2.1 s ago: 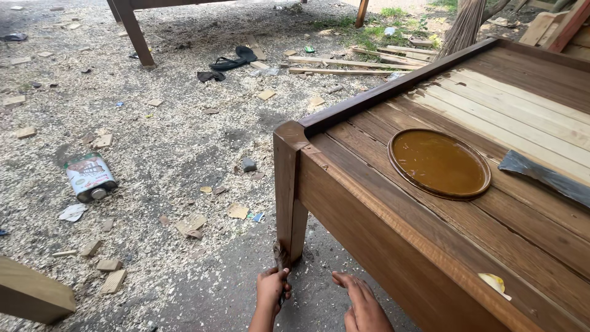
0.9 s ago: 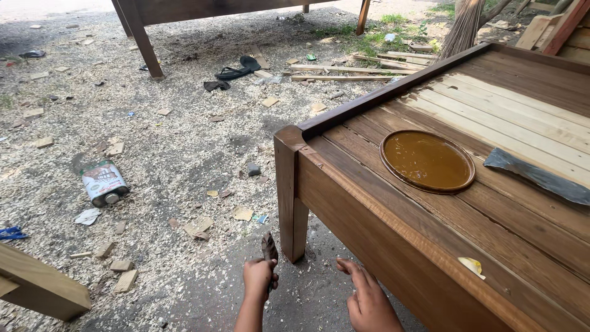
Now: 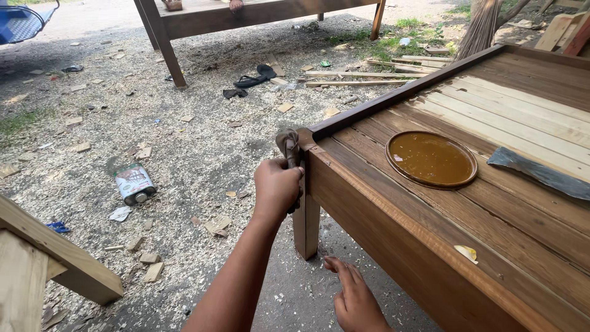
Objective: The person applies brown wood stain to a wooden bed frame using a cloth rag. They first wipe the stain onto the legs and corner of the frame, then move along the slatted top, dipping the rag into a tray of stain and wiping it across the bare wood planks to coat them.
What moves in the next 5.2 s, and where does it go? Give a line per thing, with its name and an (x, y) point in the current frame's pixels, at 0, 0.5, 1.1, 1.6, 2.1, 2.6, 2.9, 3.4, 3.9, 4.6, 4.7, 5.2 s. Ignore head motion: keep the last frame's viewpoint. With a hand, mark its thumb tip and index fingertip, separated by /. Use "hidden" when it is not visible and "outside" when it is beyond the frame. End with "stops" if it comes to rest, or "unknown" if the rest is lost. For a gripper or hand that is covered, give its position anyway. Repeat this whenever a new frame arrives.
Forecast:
stain-soaked cloth-wrapped brush: (289, 150) (252, 109) (280, 267) (295, 267) (305, 275) (327, 263) (316, 265) (327, 262) (302, 274) (309, 263) stops
left hand: (299, 168)/(300, 171) (260, 125)/(263, 124) (286, 278)/(285, 278) (281, 287)/(281, 280) (293, 300)/(294, 283) (321, 288)/(318, 270) (309, 286)/(304, 274) (325, 292)/(318, 266) (299, 290)/(294, 282) (303, 288)/(298, 267) (310, 294)/(303, 278) (309, 277)/(305, 284)
right hand: (344, 295)/(330, 259) (353, 286)/(344, 248) (346, 292)/(333, 266) (353, 304)/(343, 282) (350, 303)/(341, 280) (348, 298)/(339, 274) (355, 296)/(347, 274) (356, 293)/(355, 267) (360, 293)/(355, 268) (356, 294)/(350, 268) (355, 295)/(351, 269) (350, 292)/(345, 268)

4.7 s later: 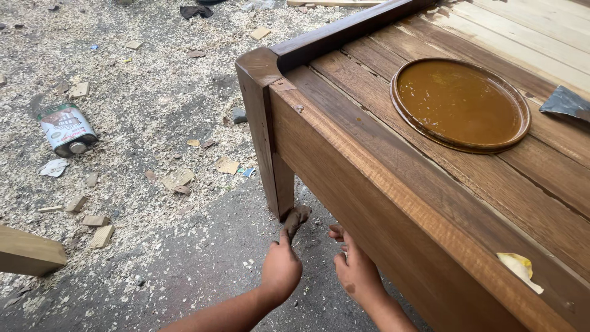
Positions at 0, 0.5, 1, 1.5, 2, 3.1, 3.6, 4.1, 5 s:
stain-soaked cloth-wrapped brush: (295, 220) (293, 214) (296, 186) (289, 181) (290, 190) (285, 193) (274, 177) (266, 178) (295, 174)
left hand: (288, 251)/(280, 234) (289, 230)/(284, 236) (294, 202)/(289, 214) (292, 191)/(289, 208) (292, 206)/(292, 221) (276, 212)/(263, 218) (265, 198)/(256, 210) (255, 198)/(243, 211) (301, 188)/(290, 193)
right hand: (337, 255)/(333, 228) (332, 252)/(327, 225) (339, 251)/(336, 222) (344, 249)/(341, 227) (331, 250)/(329, 218) (331, 245)/(329, 218) (329, 245)/(329, 215) (316, 244)/(313, 210) (314, 239)/(313, 206)

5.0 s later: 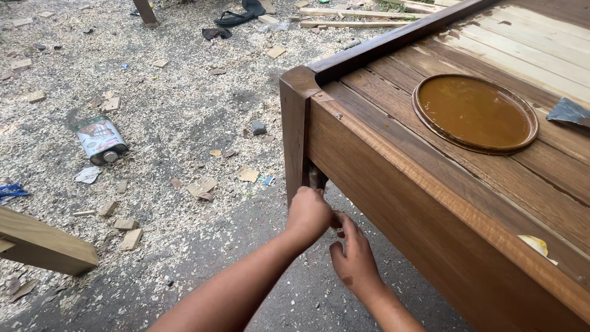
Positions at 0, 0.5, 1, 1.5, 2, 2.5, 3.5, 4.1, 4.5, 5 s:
stain-soaked cloth-wrapped brush: (316, 181) (311, 199) (308, 205) (309, 205) (307, 215) (305, 221) (298, 197) (293, 227) (292, 224) (304, 215)
left hand: (322, 194)/(311, 200) (310, 218)/(303, 222) (304, 224)/(295, 229) (309, 229)/(303, 234) (303, 243)/(297, 241) (299, 249)/(293, 246) (290, 215)/(280, 226) (293, 238)/(290, 247) (297, 234)/(296, 249) (299, 237)/(292, 241)
right hand: (337, 242)/(335, 211) (350, 240)/(348, 208) (344, 242)/(344, 210) (344, 241)/(346, 213) (340, 243)/(342, 210) (335, 243)/(335, 213) (347, 243)/(348, 216) (343, 244)/(345, 215) stops

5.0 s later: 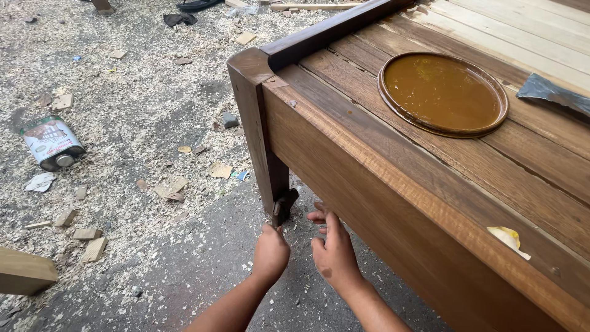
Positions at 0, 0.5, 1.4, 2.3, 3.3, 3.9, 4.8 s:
stain-soaked cloth-wrapped brush: (282, 208) (278, 217) (282, 204) (266, 189) (254, 173) (276, 150) (266, 119)
left hand: (278, 230)/(271, 236) (266, 239)/(263, 240) (275, 227)/(269, 229) (266, 198)/(269, 214) (257, 194)/(254, 201) (279, 171)/(274, 177) (263, 159)/(254, 160)
right hand: (318, 238)/(318, 205) (318, 233)/(317, 207) (325, 236)/(323, 213) (314, 246)/(309, 207) (320, 232)/(315, 189) (316, 234)/(312, 191) (316, 235)/(311, 194)

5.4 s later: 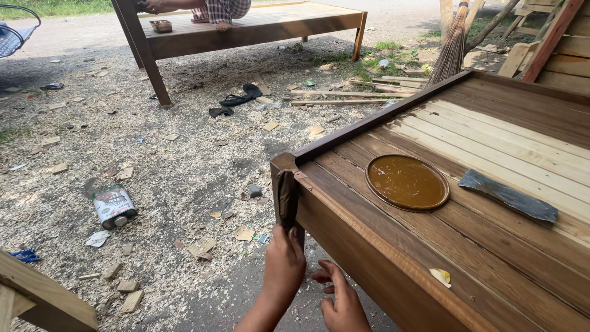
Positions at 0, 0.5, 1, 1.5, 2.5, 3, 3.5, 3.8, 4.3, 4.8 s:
stain-soaked cloth-wrapped brush: (286, 201) (278, 220) (287, 260) (288, 239) (283, 265) (301, 294) (299, 283) (299, 265) (287, 242) (250, 244)
left hand: (293, 238)/(287, 238) (291, 251)/(286, 256) (291, 287)/(284, 290) (283, 253)/(272, 261) (273, 283)/(265, 288) (288, 320)/(287, 314) (290, 301)/(288, 301) (288, 289)/(286, 287) (280, 263)/(273, 269) (250, 273)/(242, 285)
right hand: (328, 299)/(323, 260) (328, 296)/(325, 258) (323, 301)/(319, 265) (333, 310)/(325, 275) (331, 303)/(325, 272) (340, 309)/(336, 285) (342, 318)/(338, 285) (340, 318)/(336, 284) (329, 315)/(324, 281) (319, 316)/(314, 282)

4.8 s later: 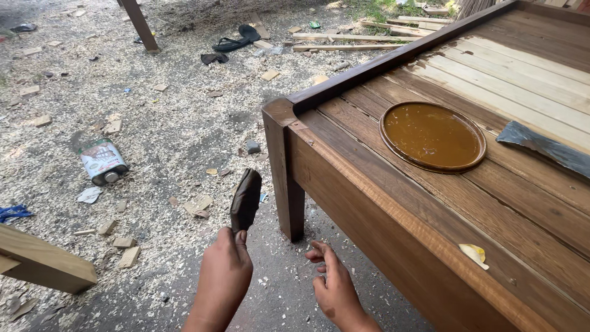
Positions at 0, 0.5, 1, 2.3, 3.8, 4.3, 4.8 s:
stain-soaked cloth-wrapped brush: (244, 203) (256, 233) (264, 236) (263, 42) (252, 130) (266, 207) (264, 190)
left hand: (244, 234)/(236, 246) (256, 245)/(256, 259) (263, 246)/(264, 254) (255, 62)/(261, 92) (229, 149)/(222, 157) (260, 235)/(257, 209) (257, 220)/(248, 204)
right hand: (319, 276)/(314, 242) (307, 251)/(301, 222) (318, 254)/(310, 225) (329, 239)/(325, 211) (289, 260)/(291, 253) (328, 249)/(323, 240) (354, 222)/(332, 195)

